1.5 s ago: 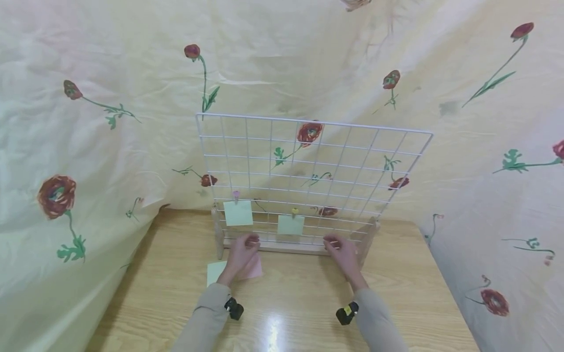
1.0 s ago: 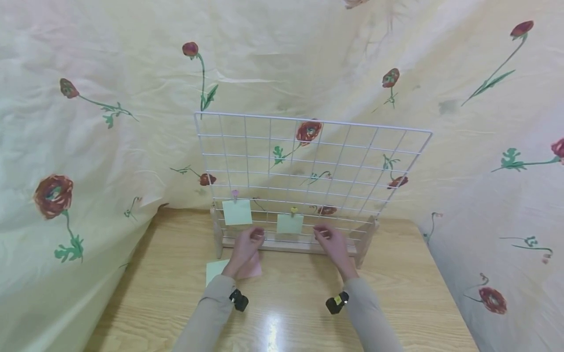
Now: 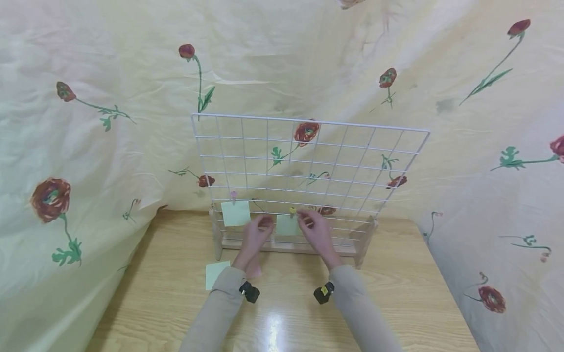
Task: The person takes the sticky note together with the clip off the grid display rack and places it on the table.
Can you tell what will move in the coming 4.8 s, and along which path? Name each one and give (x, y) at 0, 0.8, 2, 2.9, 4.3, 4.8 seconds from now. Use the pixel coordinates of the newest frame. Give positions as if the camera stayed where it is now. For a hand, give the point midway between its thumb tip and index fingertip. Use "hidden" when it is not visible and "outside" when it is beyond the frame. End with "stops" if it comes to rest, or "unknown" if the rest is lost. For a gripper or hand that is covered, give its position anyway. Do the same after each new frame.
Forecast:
light green sticky note: (287, 225) (286, 226) (286, 227) (283, 233) (266, 251) (263, 252)
small yellow clip: (293, 212) (295, 212) (294, 214) (295, 216) (301, 232) (309, 236)
left hand: (282, 222) (288, 219) (287, 220) (282, 225) (264, 242) (261, 243)
right hand: (307, 216) (302, 212) (303, 216) (305, 215) (312, 229) (318, 233)

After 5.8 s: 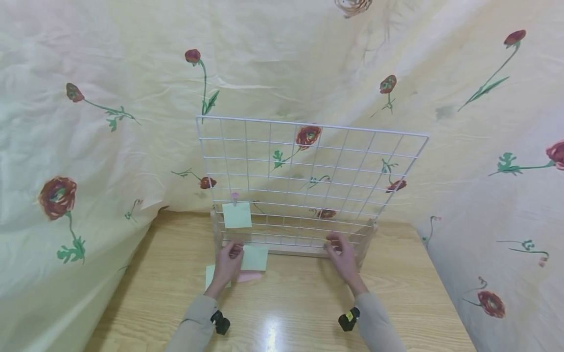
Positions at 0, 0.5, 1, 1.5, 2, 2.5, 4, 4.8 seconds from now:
light green sticky note: (255, 257) (248, 260) (242, 262) (237, 265) (229, 264) (219, 267) (188, 280) (189, 278)
small yellow clip: (327, 242) (338, 245) (349, 249) (358, 255) (365, 263) (367, 268) (358, 276) (359, 278)
left hand: (252, 249) (245, 251) (239, 252) (234, 255) (225, 255) (213, 258) (183, 272) (184, 271)
right hand: (336, 241) (348, 243) (358, 247) (367, 253) (375, 261) (377, 267) (370, 275) (376, 272)

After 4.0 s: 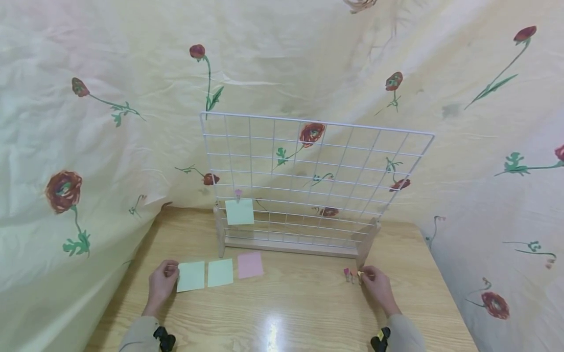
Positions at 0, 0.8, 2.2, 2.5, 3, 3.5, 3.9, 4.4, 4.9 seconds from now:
left hand: (186, 267) (187, 266) (203, 251) (213, 247) (223, 242) (230, 232) (233, 222) (235, 213) (237, 208)
right hand: (372, 273) (378, 271) (336, 250) (324, 244) (307, 236) (296, 227) (291, 221) (284, 215) (276, 212)

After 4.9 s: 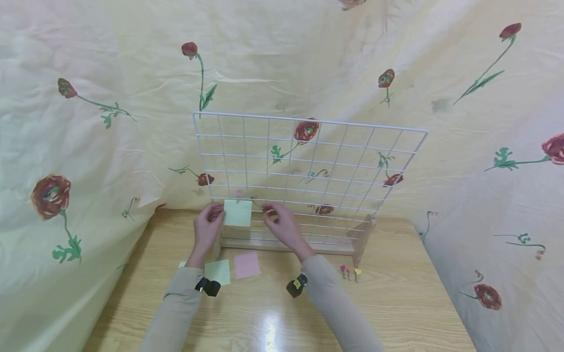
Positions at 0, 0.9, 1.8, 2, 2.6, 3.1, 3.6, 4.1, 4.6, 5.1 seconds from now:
light green sticky note: (238, 213) (234, 214) (231, 213) (230, 210) (231, 209) (232, 214) (232, 218) (232, 225) (226, 232) (223, 240)
small pink clip: (239, 195) (237, 195) (233, 197) (234, 197) (235, 199) (236, 199) (239, 197) (244, 203) (253, 203) (262, 206)
left hand: (233, 209) (232, 208) (231, 207) (231, 207) (233, 203) (231, 203) (231, 206) (228, 214) (223, 220) (220, 228)
right hand: (272, 212) (247, 199) (242, 198) (243, 199) (244, 199) (246, 199) (248, 196) (253, 202) (260, 204) (272, 205)

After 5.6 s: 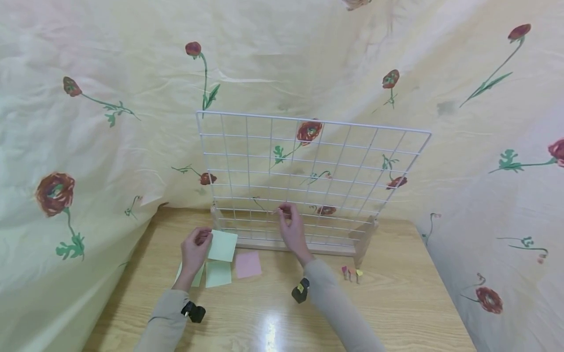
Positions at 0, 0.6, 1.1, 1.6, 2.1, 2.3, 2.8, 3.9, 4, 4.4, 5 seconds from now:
light green sticky note: (222, 245) (217, 251) (213, 256) (208, 264) (206, 269) (203, 270) (197, 274) (184, 293) (183, 295) (178, 300) (175, 303)
small pink clip: (279, 209) (291, 215) (300, 226) (309, 233) (319, 236) (322, 240) (332, 246) (358, 255) (360, 257) (371, 264) (372, 273)
left hand: (220, 232) (214, 239) (210, 245) (206, 252) (203, 256) (200, 258) (194, 262) (183, 277) (182, 279) (176, 286) (176, 288)
right hand: (288, 209) (299, 215) (310, 224) (319, 230) (330, 233) (332, 236) (342, 242) (371, 255) (374, 256) (385, 259) (387, 267)

